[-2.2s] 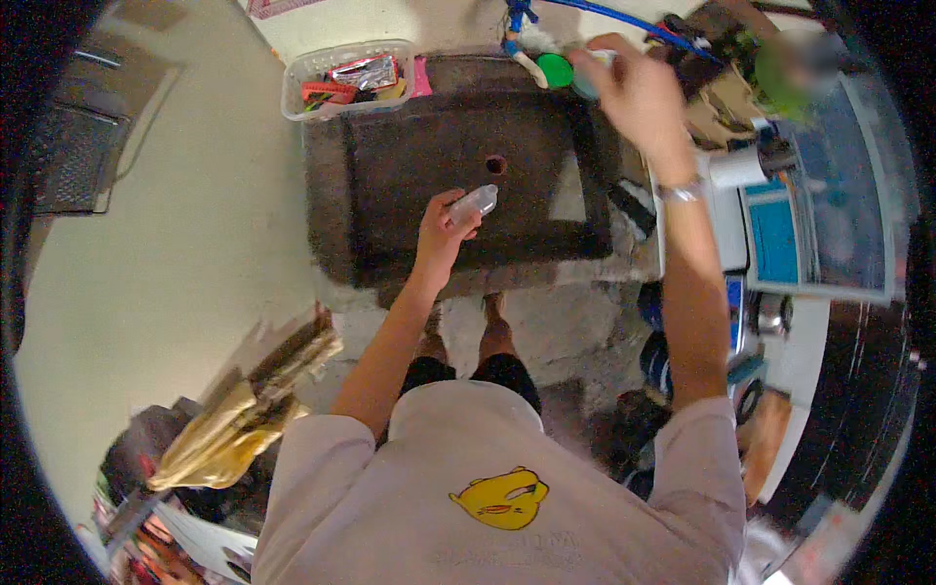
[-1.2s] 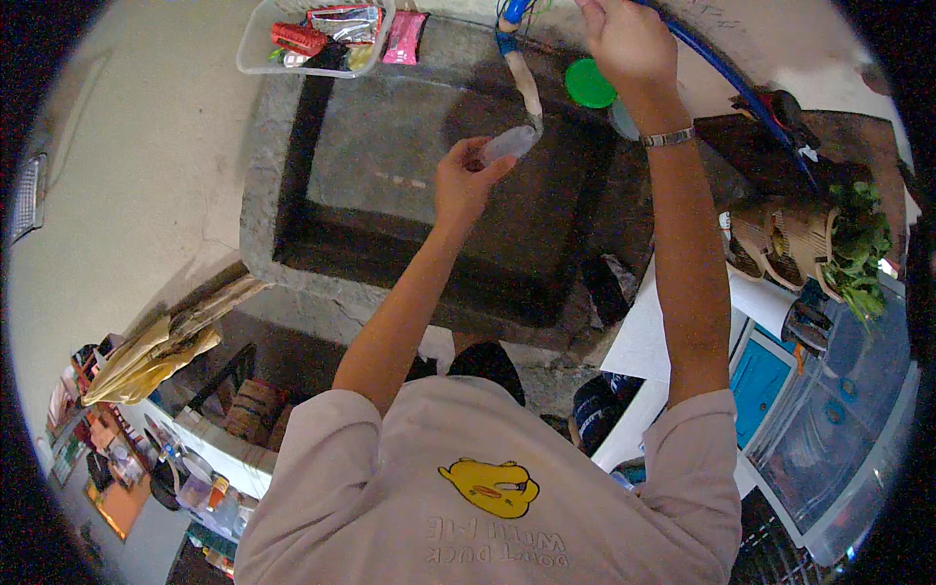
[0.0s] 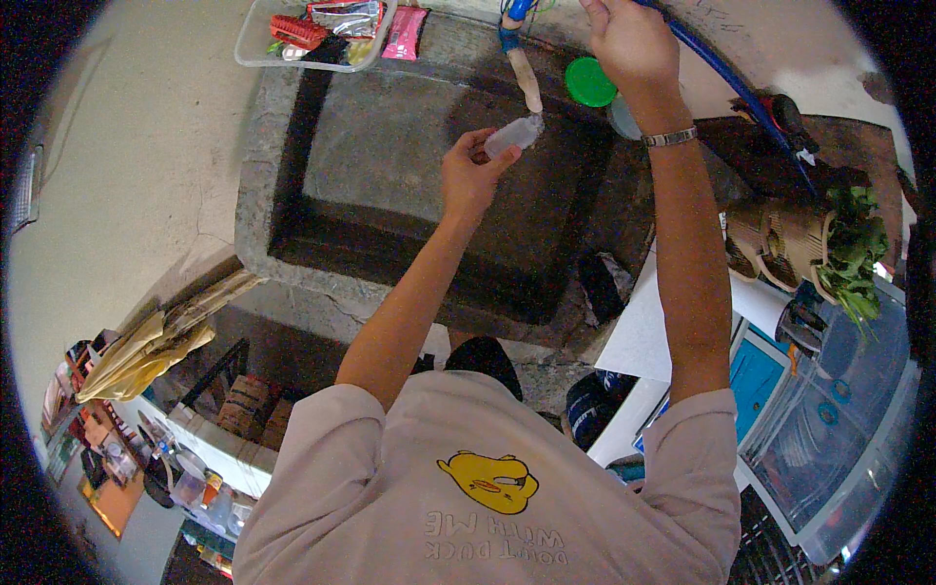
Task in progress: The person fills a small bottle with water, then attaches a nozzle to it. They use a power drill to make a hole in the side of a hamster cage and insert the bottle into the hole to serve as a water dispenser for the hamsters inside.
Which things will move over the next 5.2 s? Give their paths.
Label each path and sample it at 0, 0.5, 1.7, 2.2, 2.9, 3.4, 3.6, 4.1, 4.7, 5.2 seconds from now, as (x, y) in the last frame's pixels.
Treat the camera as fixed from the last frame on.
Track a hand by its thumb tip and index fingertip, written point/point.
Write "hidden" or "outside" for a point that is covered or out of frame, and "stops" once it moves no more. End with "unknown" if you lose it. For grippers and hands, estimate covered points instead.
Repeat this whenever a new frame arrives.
small translucent plastic water bottle: (512, 137) (515, 138) (221, 405) (163, 425) (87, 352) (63, 315) (60, 311) (52, 289) (32, 262) hidden
yellow C-shaped plastic clip: hidden hidden (266, 331) (206, 361) hidden hidden hidden hidden hidden hidden
left hand: (520, 149)/(494, 133) (522, 151)/(497, 135) (229, 415)/(215, 400) (166, 429)/(162, 425) (89, 354)/(90, 358) (62, 315)/(65, 316) (58, 309)/(61, 311) (52, 288)/(53, 291) (31, 261)/(33, 263) unknown
right hand: outside (603, 8)/outside (255, 322)/(258, 318) (198, 356)/(202, 357) (101, 317)/(107, 316) (124, 238)/(127, 237) (97, 237)/(100, 235) (65, 246)/(67, 243) (37, 250)/(37, 247) unknown

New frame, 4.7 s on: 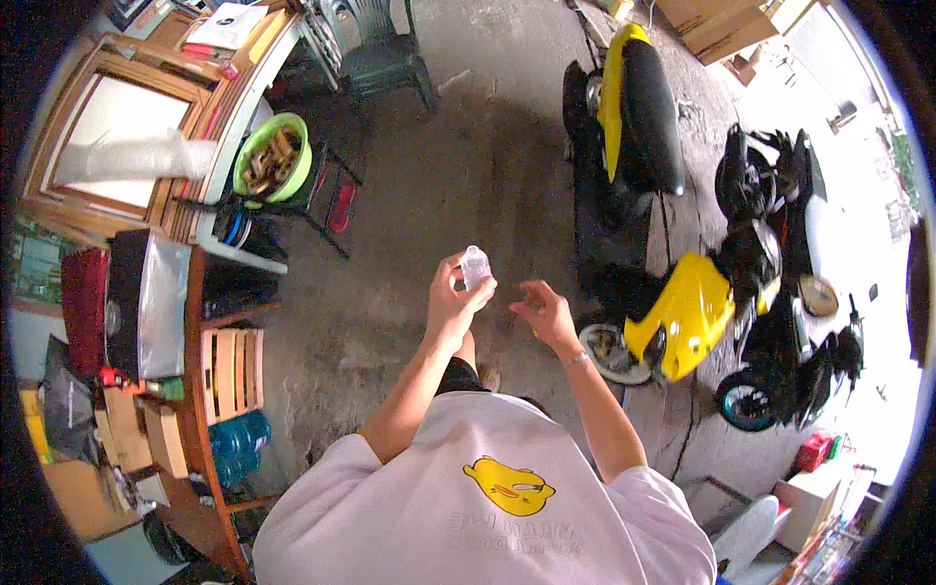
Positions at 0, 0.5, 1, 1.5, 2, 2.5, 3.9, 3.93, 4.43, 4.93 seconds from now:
small translucent plastic water bottle: (475, 269) (532, 19) outside outside outside outside outside stops
left hand: (489, 279)/(469, 255) (537, 45)/(523, 40) outside outside outside outside stops
right hand: (516, 305)/(525, 286) (522, 55)/(540, 47) outside outside outside outside outside stops

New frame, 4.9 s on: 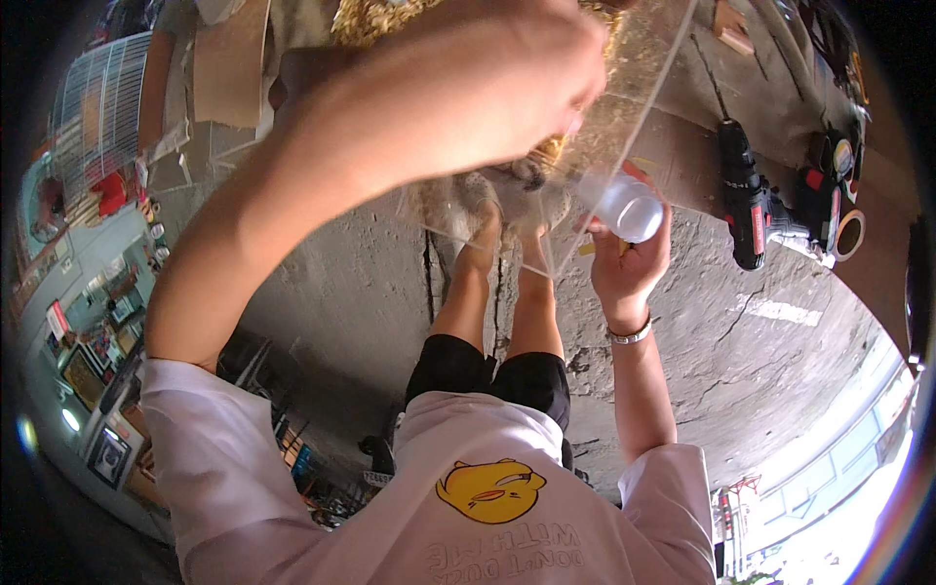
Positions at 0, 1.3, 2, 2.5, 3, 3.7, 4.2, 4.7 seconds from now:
small translucent plastic water bottle: (622, 205) (558, 207) (551, 207) (500, 198) (493, 178) (463, 171) (478, 175) (474, 173)
yellow C-shaped plastic clip: (620, 247) (584, 255) (628, 160) (652, 97) stops
left hand: (551, 123)/(544, 106) (409, 59)/(405, 43) (389, 42)/(379, 26) (383, 38)/(376, 23) (222, 24)/(219, 0) (254, 10)/outside (250, 14)/outside (252, 19)/(249, 1)
right hand: (574, 211)/(625, 171) (604, 207)/(646, 168) (700, 202)/(697, 167) (724, 148)/(720, 122) (701, 231)/(641, 160) (701, 225)/(635, 159) (712, 230)/(637, 152) (592, 232)/(668, 170)

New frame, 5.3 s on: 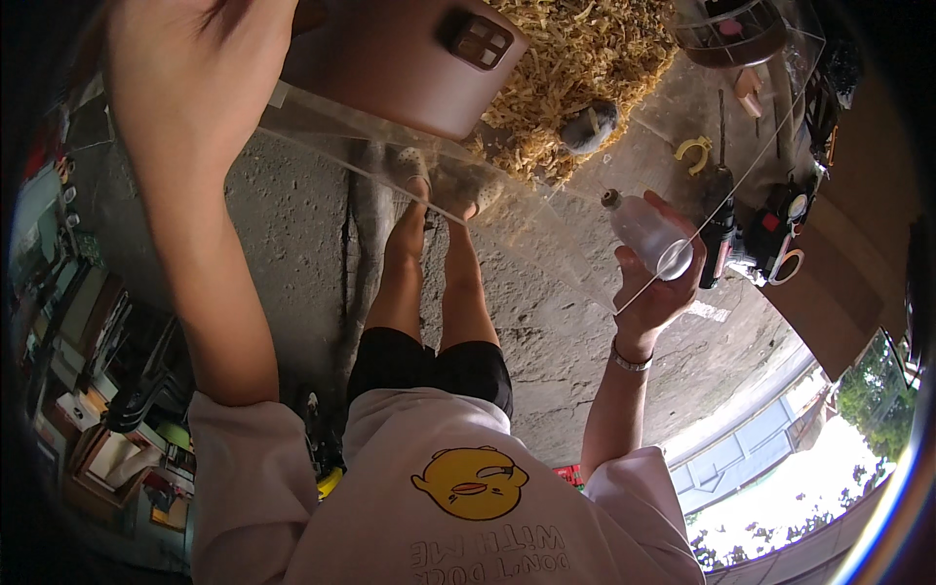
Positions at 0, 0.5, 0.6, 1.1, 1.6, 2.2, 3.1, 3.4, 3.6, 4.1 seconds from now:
small translucent plastic water bottle: (652, 237) (657, 239) (658, 238) (663, 240) (663, 242) (666, 243) (668, 243) (669, 243) (669, 243) (720, 268)
right hand: (601, 244)/(670, 206) (685, 320)/(676, 215) (680, 322)/(672, 218) (660, 316)/(679, 226) (668, 321)/(684, 230) (669, 323)/(686, 231) unknown

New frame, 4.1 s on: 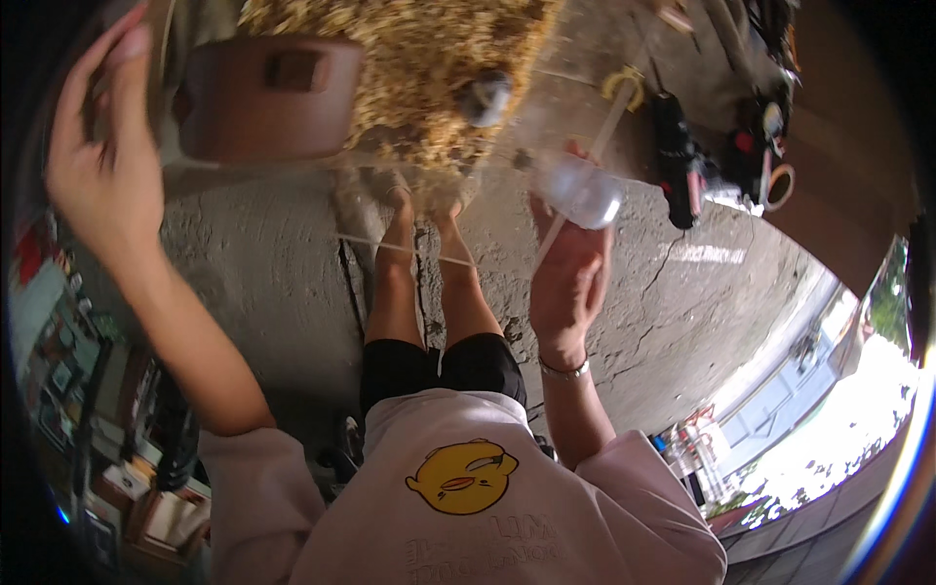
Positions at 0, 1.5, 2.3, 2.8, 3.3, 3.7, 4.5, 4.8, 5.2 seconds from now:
small translucent plastic water bottle: (579, 192) (549, 180) (569, 187) (576, 190) (577, 193) (574, 191) (581, 186) (582, 172) (576, 179)
left hand: (138, 35)/(141, 17) (462, 137)/(482, 124) unknown
right hand: (593, 262)/(594, 162) (501, 186)/(551, 154) (592, 272)/(615, 177) (592, 269)/(602, 165) (594, 272)/(617, 165) (590, 271)/(607, 160) (553, 250)/(626, 152) (553, 207)/(605, 140) (538, 206)/(585, 144)

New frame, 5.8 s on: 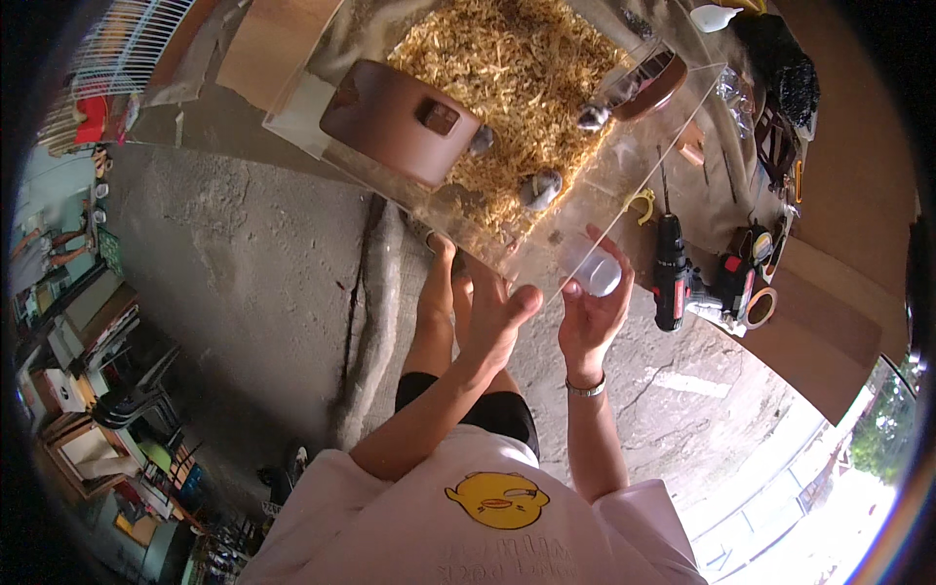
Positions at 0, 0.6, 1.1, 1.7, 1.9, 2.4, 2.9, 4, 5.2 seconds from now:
small translucent plastic water bottle: (589, 265) (623, 272) (620, 272) (630, 272) (631, 272) (627, 272) (626, 271) (601, 255) (611, 299)
left hand: (514, 293)/(496, 236) (538, 308)/(505, 228) (530, 304)/(498, 225) (544, 334)/(505, 222) (552, 334)/(508, 219) (531, 313)/(506, 234) (545, 306)/(510, 235) (541, 220)/(553, 205) (540, 216)/(550, 191)
right hand: (559, 280)/(607, 240) (591, 277)/(637, 244) (598, 317)/(668, 242) (618, 357)/(662, 266) (639, 362)/(670, 266) (634, 355)/(678, 264) (605, 304)/(657, 251) (572, 254)/(596, 228) (616, 305)/(599, 270)

